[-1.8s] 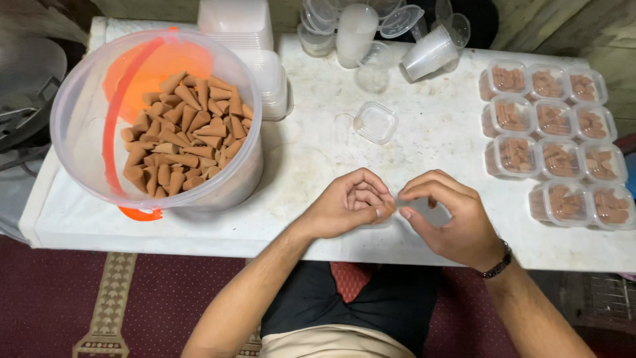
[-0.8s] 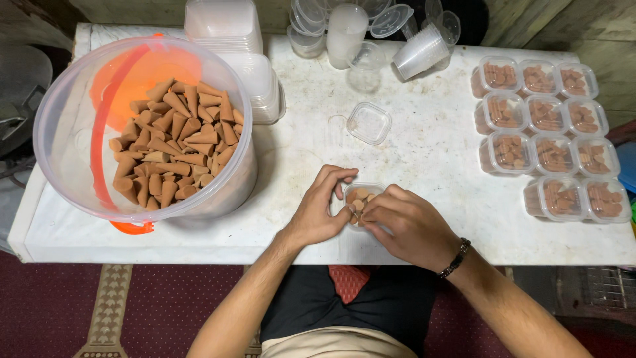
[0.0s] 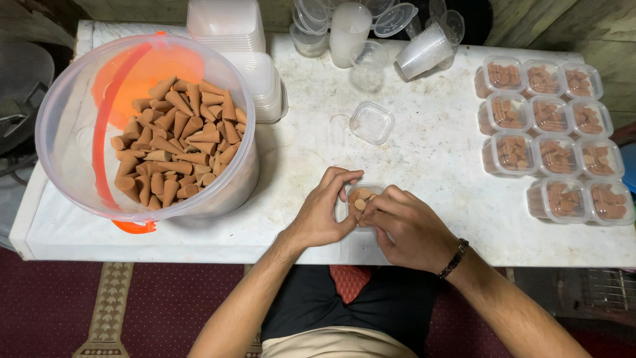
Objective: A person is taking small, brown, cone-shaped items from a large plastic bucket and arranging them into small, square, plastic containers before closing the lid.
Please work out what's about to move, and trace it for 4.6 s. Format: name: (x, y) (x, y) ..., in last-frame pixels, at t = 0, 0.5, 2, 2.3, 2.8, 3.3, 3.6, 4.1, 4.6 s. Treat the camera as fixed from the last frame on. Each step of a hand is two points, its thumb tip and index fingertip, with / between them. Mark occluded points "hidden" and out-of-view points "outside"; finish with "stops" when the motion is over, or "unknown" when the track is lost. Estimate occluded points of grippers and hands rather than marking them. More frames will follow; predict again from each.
small brown cone: hidden hidden hidden hidden hidden (328, 189) (399, 207) (392, 216) (376, 219)
left hand: (356, 219)/(363, 176) (355, 214)/(361, 175) (168, 200)/(175, 177) (172, 200)/(174, 182) (175, 177)/(169, 171) (330, 183)/(333, 180) (394, 207)/(405, 186) (388, 225)/(384, 146) (360, 199)/(359, 168)
right hand: (378, 226)/(371, 228) (389, 223)/(376, 223) (188, 125)/(169, 130) (189, 125)/(174, 131) (185, 119)/(163, 124) (403, 128)/(389, 133) (432, 197)/(412, 192) (399, 219)/(393, 220) (381, 227)/(379, 226)

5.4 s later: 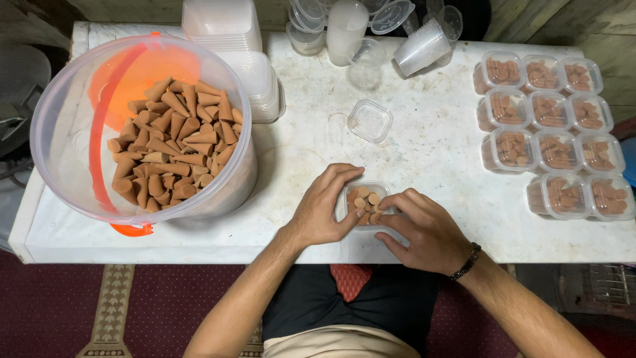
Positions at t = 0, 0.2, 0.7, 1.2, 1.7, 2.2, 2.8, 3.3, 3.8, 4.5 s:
clear square plastic lid: (370, 120) (370, 120) (370, 120) (370, 120) (368, 119) (380, 138) (369, 204) stops
left hand: (361, 210)/(364, 170) (358, 209)/(364, 170) (360, 201)/(357, 164) (359, 197)/(355, 161) (348, 137)/(356, 125) (361, 140)/(364, 116) (348, 192)/(356, 179) (341, 196)/(348, 179) (343, 185)/(351, 184) (344, 187)/(352, 186)
right hand: (380, 232)/(378, 223) (381, 233)/(379, 218) (381, 225)/(378, 203) (376, 225)/(378, 201) (373, 146)/(375, 137) (407, 137)/(402, 131) (384, 180)/(376, 177) (383, 178)/(372, 175) (387, 186)/(376, 172) (365, 237)/(370, 182)

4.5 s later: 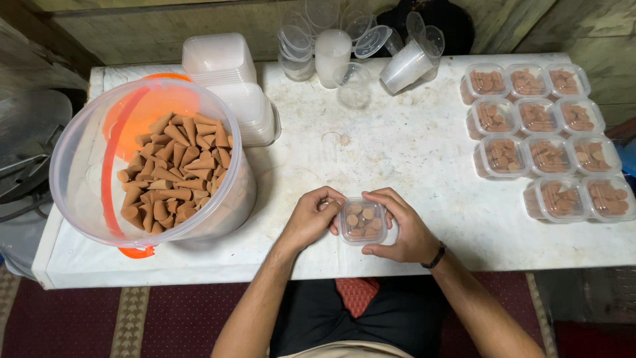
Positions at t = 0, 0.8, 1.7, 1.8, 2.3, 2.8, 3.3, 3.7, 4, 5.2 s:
left hand: (340, 202)/(348, 201) (341, 205)/(346, 203) (340, 205)/(346, 205) (340, 205)/(346, 205) (346, 198)/(352, 200) (353, 200)/(357, 203) (341, 207)/(342, 212) (351, 196)/(353, 200) (352, 198)/(354, 201) (351, 204)/(352, 207)
right hand: (362, 250)/(364, 196) (353, 198)/(348, 201) (354, 199)/(351, 203) (354, 200)/(352, 204) (368, 198)/(364, 201) (369, 199)/(364, 202) (370, 199)/(365, 202) (368, 201)/(365, 205) stops

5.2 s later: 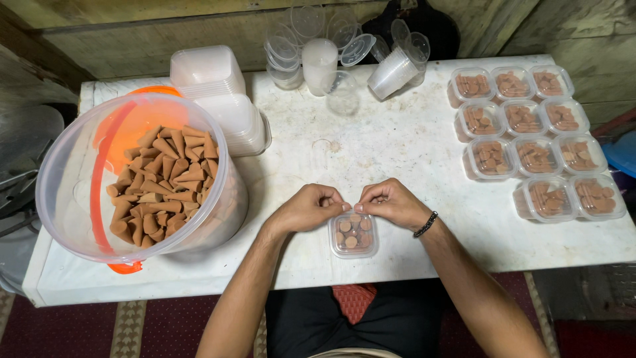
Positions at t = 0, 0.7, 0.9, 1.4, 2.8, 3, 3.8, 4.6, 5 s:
left hand: (342, 211)/(343, 214) (330, 219)/(333, 225) (338, 213)/(341, 217) (349, 215)/(350, 219) (347, 215)/(351, 218) (346, 215)/(350, 217) (343, 214)/(347, 216) stops

